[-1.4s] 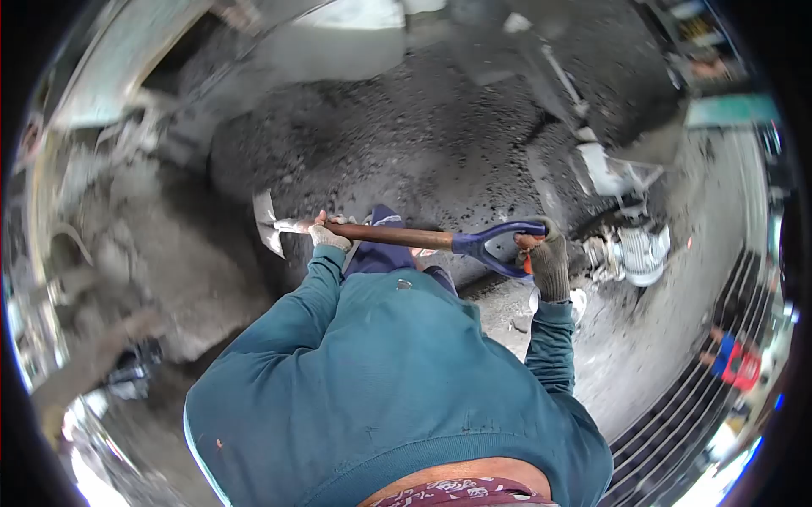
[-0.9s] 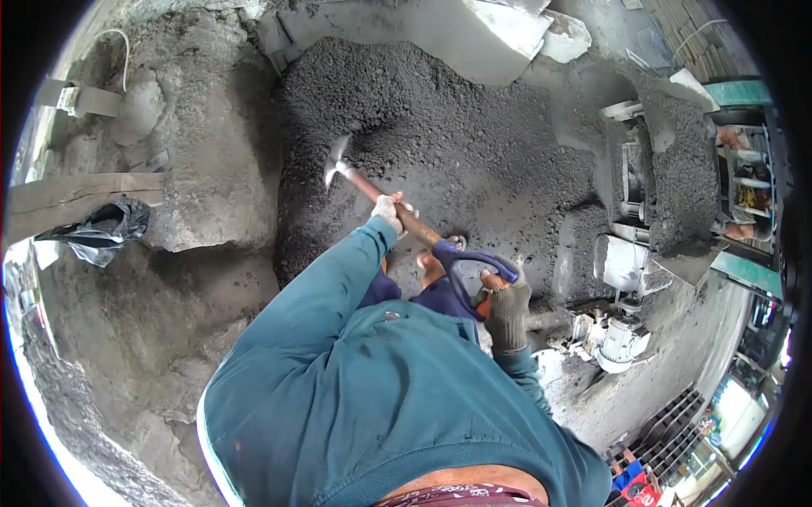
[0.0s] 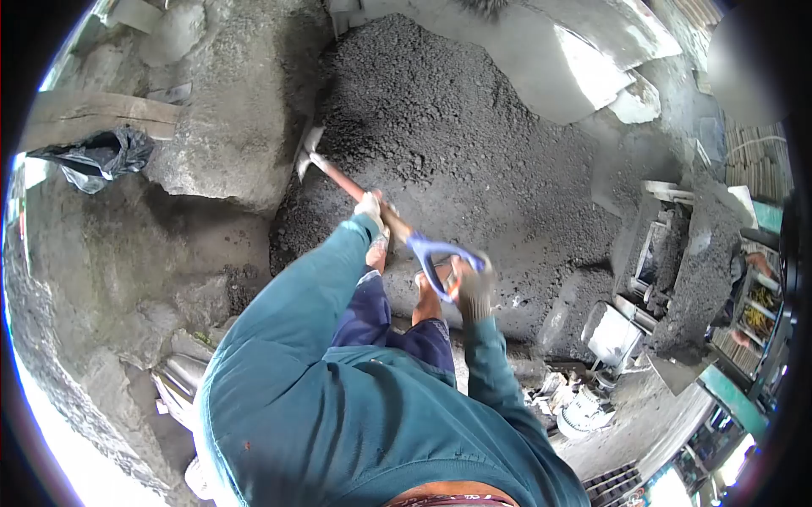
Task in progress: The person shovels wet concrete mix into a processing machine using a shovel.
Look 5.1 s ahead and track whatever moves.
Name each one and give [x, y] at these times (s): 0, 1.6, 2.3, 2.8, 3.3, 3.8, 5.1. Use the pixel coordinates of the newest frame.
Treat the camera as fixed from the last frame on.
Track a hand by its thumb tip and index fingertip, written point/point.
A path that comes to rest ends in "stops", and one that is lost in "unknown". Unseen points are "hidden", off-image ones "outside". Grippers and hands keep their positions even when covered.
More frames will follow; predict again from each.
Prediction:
shovel with wooden shaft and blue D-handle: [359, 194] [426, 208] [434, 266] [451, 270] [444, 245] [482, 260] [376, 279]
left hand: [379, 192]/[382, 199] [437, 239]/[435, 237] [446, 283]/[443, 282] [468, 295]/[461, 297] [455, 255]/[448, 258] [481, 293]/[472, 288] [300, 335]/[303, 337]
right hand: [456, 261]/[464, 253] [486, 314]/[491, 309] [496, 371]/[499, 367] [516, 368]/[521, 365] [502, 338]/[507, 335] [509, 373]/[508, 376] [387, 257]/[402, 256]

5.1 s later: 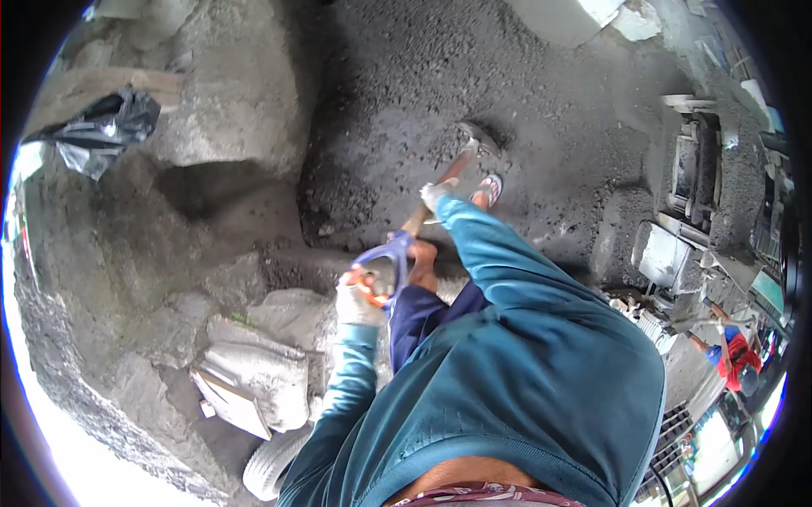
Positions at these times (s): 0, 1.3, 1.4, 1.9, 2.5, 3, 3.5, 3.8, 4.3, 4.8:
shovel with wooden shaft and blue D-handle: [429, 203] [305, 297] [293, 308] [447, 234] [471, 59] [323, 190] [355, 87] [394, 100] [620, 27] hidden
left hand: [358, 268]/[361, 270] [242, 382]/[255, 376] [248, 395]/[255, 390] [405, 462]/[365, 420] [262, 160]/[279, 144] [257, 316]/[276, 319] [277, 173]/[292, 179] [285, 198]/[301, 207] outside/[429, 13] outside
right hand: [431, 188]/[446, 185] [305, 276]/[308, 278] [292, 279]/[294, 280] [447, 169]/[454, 166] [533, 36]/[532, 43] [309, 190]/[307, 192] [361, 69]/[362, 71] [398, 72]/[400, 75] [657, 28]/[654, 28] unknown

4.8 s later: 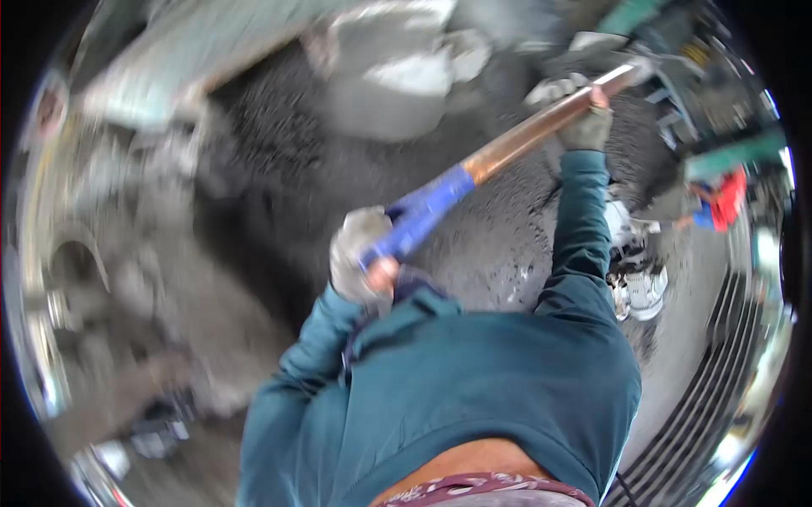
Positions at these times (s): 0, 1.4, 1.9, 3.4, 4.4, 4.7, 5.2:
shovel with wooden shaft and blue D-handle: [527, 134] [332, 341] [378, 301] [407, 317] [321, 398] [323, 384] [355, 365]
left hand: [404, 266]/[391, 236] [321, 417]/[331, 416] [354, 405]/[366, 405] [334, 399]/[311, 394] [344, 478]/[343, 477] [347, 458]/[351, 458] [362, 456]/[362, 458]
right hand: [596, 90]/[576, 82] [328, 347]/[331, 349] [368, 281]/[369, 285] [431, 268]/[433, 265] [327, 396]/[329, 395] [326, 380]/[335, 377] [363, 357]/[361, 363]

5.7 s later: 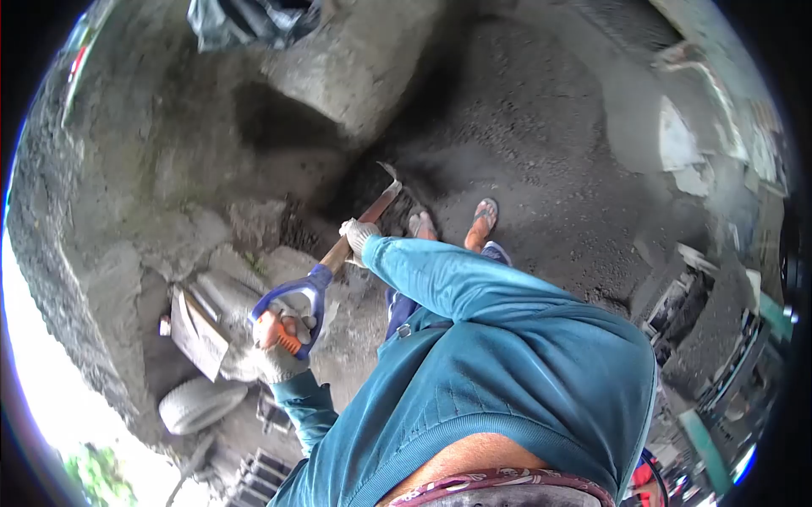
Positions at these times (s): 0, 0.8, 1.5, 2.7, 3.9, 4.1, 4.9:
shovel with wooden shaft and blue D-handle: [355, 231] [600, 265] [645, 362] [675, 355] [646, 349] [672, 357] [687, 422]
left hand: [260, 316]/[279, 310] [589, 210]/[586, 210] [660, 396]/[659, 392] [684, 377]/[687, 371] [667, 379]/[668, 376] [679, 373]/[679, 369] [696, 417]/[684, 427]
right hand: [344, 229]/[345, 229] [607, 407]/[620, 394] [474, 411]/[476, 406] [549, 355]/[548, 351] [545, 354]/[540, 355] [586, 350]/[583, 352] outside

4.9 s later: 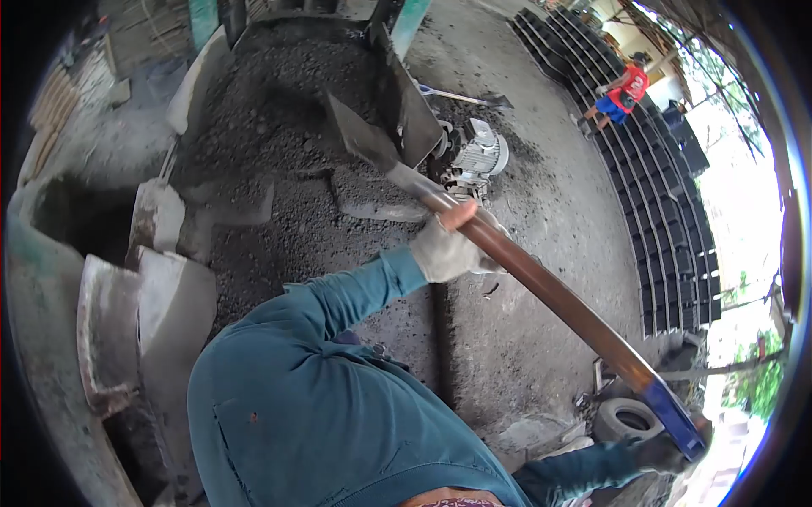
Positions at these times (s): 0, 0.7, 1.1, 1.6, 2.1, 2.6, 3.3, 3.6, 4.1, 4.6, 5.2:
shovel with wooden shaft and blue D-handle: [488, 238] [337, 109] [342, 178] [359, 389] [425, 442] [384, 467] [364, 399] [351, 403] [360, 425] [330, 392] [357, 387]
left hand: [464, 194]/[494, 225] [298, 87]/[322, 92] [355, 152]/[365, 162] [316, 414]/[328, 413] [404, 452]/[409, 450] [365, 458]/[367, 455] [362, 375]/[364, 371] [350, 378]/[353, 376] [358, 398]/[361, 397] [339, 365]/[340, 367] [358, 357]/[360, 362]
right hand: [704, 428]/[705, 415] [564, 184]/[581, 188] [518, 267]/[516, 266] [425, 275]/[422, 269] [420, 398]/[406, 391] [399, 446]/[385, 441] [399, 329]/[394, 325] [398, 334]/[402, 333] [389, 360]/[383, 357] [400, 338]/[400, 338] [397, 329]/[399, 330]

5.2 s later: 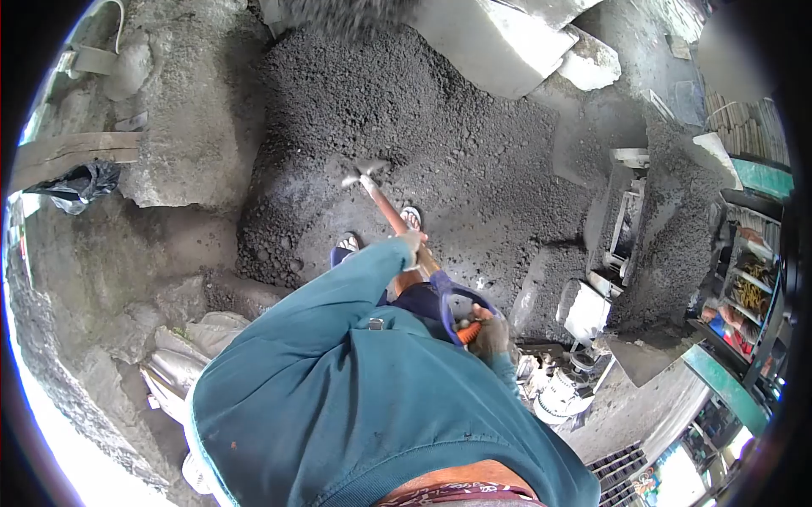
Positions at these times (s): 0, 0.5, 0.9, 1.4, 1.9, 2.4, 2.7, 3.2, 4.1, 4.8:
shovel with wooden shaft and blue D-handle: [401, 228] [403, 254] [326, 252] [216, 353] [300, 314] [257, 344] [260, 328] [233, 241] [250, 169] [340, 165]
left hand: [423, 235]/[416, 235] [405, 248]/[401, 244] [265, 308]/[273, 309] [183, 407]/[187, 404] [237, 366]/[241, 368] [223, 409]/[225, 400] [256, 461]/[248, 444] [156, 310]/[167, 313] [186, 251]/[192, 256] [216, 207]/[229, 222]
right hand: [482, 305]/[476, 305] [419, 206]/[410, 212] [351, 215]/[350, 217] [225, 334]/[230, 331] [326, 276]/[332, 271] [273, 303]/[275, 303] [276, 266]/[282, 263] [298, 170]/[302, 175] [249, 165]/[250, 168] [362, 139]/[366, 141]

